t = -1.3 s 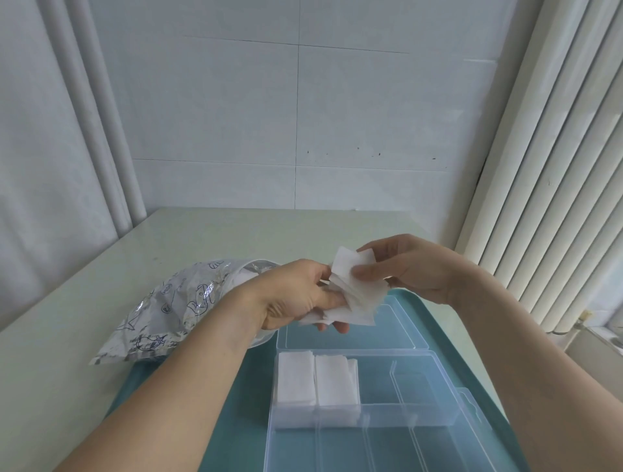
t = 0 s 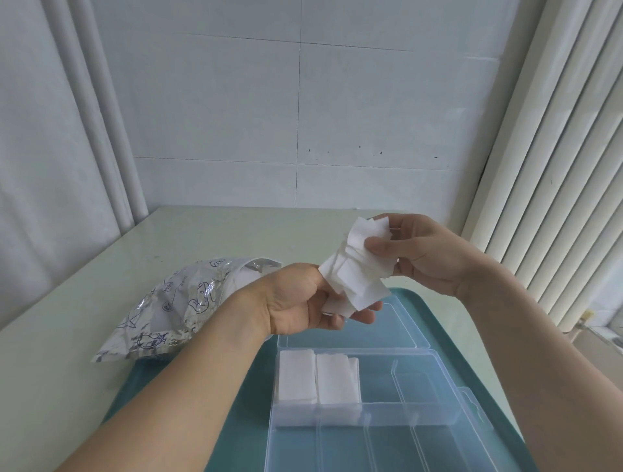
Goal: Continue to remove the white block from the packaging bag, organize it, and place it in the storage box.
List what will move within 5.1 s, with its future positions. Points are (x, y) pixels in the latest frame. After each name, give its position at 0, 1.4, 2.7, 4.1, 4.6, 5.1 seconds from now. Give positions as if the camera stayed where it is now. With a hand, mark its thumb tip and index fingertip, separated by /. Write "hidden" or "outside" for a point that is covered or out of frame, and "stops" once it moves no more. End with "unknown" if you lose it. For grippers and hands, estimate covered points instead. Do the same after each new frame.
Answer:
stack of white cotton pads: (356, 268) (352, 258) (358, 260) (355, 255) (338, 271) (334, 265)
left hand: (350, 285)/(376, 290) (351, 265)/(361, 266) (360, 288)/(362, 281) (334, 247)/(339, 272) (328, 229)/(369, 260) (343, 238)/(362, 246)
right hand: (369, 248)/(356, 240) (364, 239)/(352, 242) (373, 237)/(351, 247) (362, 237)/(345, 243) (338, 254)/(339, 262) (344, 285)/(320, 229)

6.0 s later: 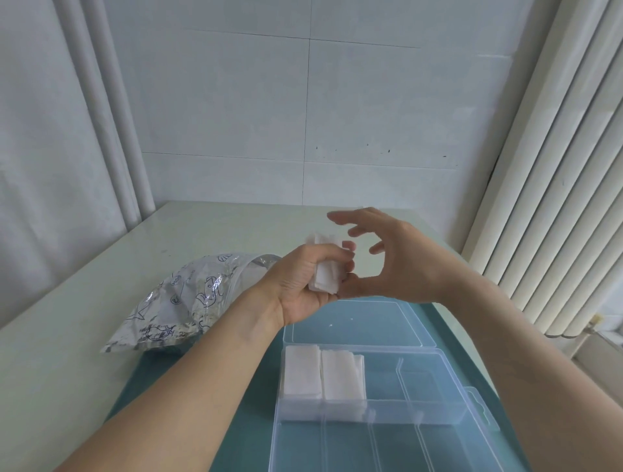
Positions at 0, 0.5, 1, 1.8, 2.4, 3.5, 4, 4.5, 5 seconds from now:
stack of white cotton pads: (327, 265) (331, 268) (341, 273) (332, 259) (337, 270) (334, 270) (337, 268) (342, 271) (328, 265)
left hand: (360, 260)/(358, 246) (361, 268)/(361, 259) (364, 298)/(380, 282) (363, 250)/(367, 246) (362, 249)/(377, 249) (364, 256)/(375, 249) (367, 260)/(374, 259) (368, 255)/(381, 260) (365, 255)/(365, 251)
right hand: (337, 287)/(328, 222) (360, 252)/(335, 217) (363, 227)/(357, 239) (331, 295)/(323, 215) (334, 313)/(325, 239) (340, 302)/(333, 239) (334, 307)/(323, 243) (332, 321)/(319, 232) (335, 308)/(326, 236)

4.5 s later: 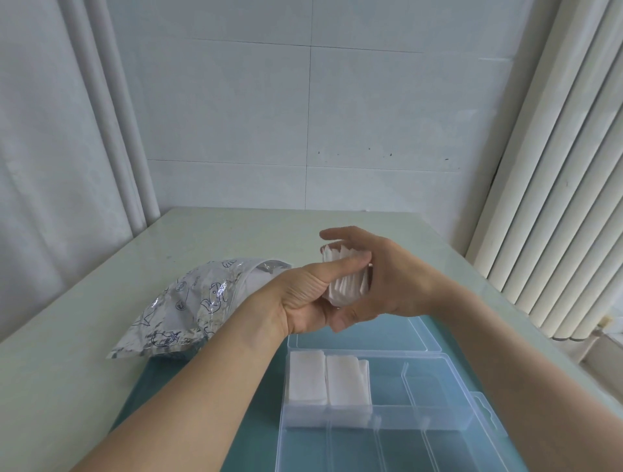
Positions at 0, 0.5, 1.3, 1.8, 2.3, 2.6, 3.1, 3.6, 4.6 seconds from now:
stack of white cotton pads: (346, 275) (332, 270) (349, 266) (347, 262) (347, 261) (345, 270) (343, 267) (359, 252) (359, 259)
left hand: (372, 260)/(384, 265) (369, 260)/(368, 255) (331, 235)/(382, 255) (321, 227)/(367, 250) (324, 238)/(355, 251) (333, 234)/(368, 262) (362, 248)/(378, 252) (329, 213)/(378, 248) (349, 230)/(370, 257)
right hand: (336, 325)/(323, 236) (339, 313)/(329, 241) (345, 281)/(342, 248) (339, 283)/(338, 232) (329, 289)/(336, 243) (325, 307)/(347, 276) (335, 300)/(331, 249) (340, 286)/(345, 236) (348, 298)/(341, 247)

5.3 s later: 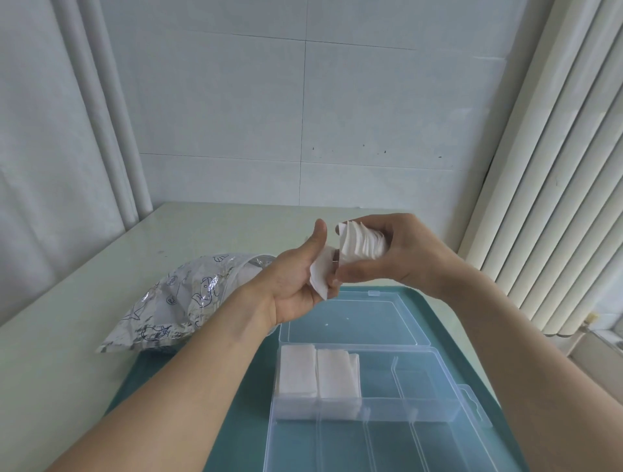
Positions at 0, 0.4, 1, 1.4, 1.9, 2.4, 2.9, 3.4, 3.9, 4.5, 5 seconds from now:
stack of white cotton pads: (352, 250) (339, 259) (345, 255) (335, 267) (337, 261) (341, 263) (343, 254) (339, 263) (341, 254) (342, 254) (339, 270)
left hand: (327, 220)/(355, 251) (323, 214)/(360, 244) (337, 219)/(377, 239) (357, 243)/(373, 251) (357, 236)/(374, 242) (371, 245)/(378, 247) (355, 228)/(378, 238) (361, 234)/(384, 254) (372, 241)/(381, 246) (331, 209)/(375, 240) (362, 270)/(376, 260)
right hand: (336, 279)/(349, 260) (317, 294)/(323, 256) (322, 292)/(321, 239) (324, 315)/(315, 235) (327, 291)/(324, 240) (321, 306)/(310, 227) (325, 287)/(320, 225) (318, 303)/(308, 233) (326, 282)/(326, 235) (331, 296)/(347, 258) (330, 313)/(323, 256)

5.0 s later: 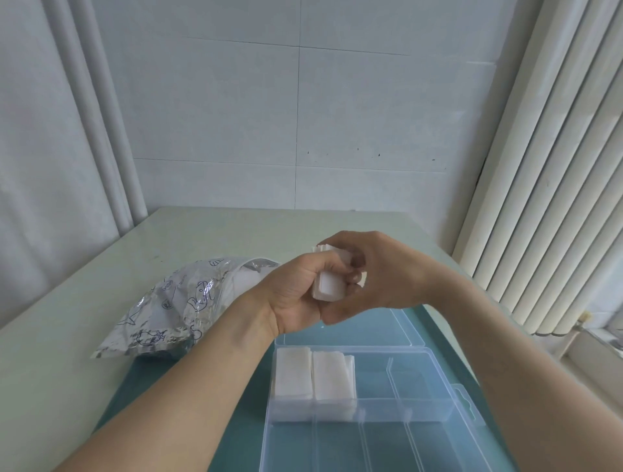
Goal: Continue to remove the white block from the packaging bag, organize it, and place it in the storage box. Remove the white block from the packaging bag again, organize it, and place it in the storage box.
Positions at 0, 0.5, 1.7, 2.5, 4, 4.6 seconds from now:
stack of white cotton pads: (333, 273) (356, 294) (391, 376) (379, 378) hidden hidden
left hand: (356, 273)/(369, 263) (379, 302)/(380, 298) (368, 379)/(369, 361) (351, 374)/(353, 373) (196, 304)/(207, 292) (193, 299)/(203, 289)
right hand: (325, 316)/(317, 259) (378, 314)/(359, 283) (390, 371)/(403, 363) (375, 382)/(391, 344) (210, 333)/(250, 290) (198, 334)/(236, 288)

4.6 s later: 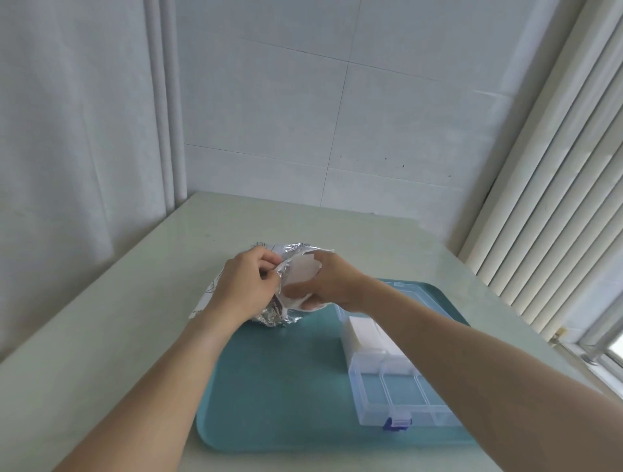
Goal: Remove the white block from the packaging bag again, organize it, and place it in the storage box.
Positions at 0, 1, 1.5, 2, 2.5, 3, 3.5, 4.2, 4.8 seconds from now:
stack of white cotton pads: (300, 277) (378, 253) (395, 249) (389, 256) (425, 219) (384, 246) (385, 239) (368, 246) (380, 254)
left hand: (273, 271)/(280, 263) (400, 283)/(371, 238) (393, 270)/(386, 279) (383, 269)/(386, 275) (378, 254)/(367, 256) (374, 230)/(385, 241) (361, 242)/(372, 243) (386, 244)/(386, 243) (405, 249)/(412, 240)
right hand: (281, 299)/(299, 266) (370, 270)/(355, 265) (386, 258)/(380, 258) (385, 262)/(382, 253) (419, 221)/(410, 225) (389, 244)/(396, 248) (403, 236)/(396, 238) (388, 251)/(382, 221) (372, 284)/(369, 222)

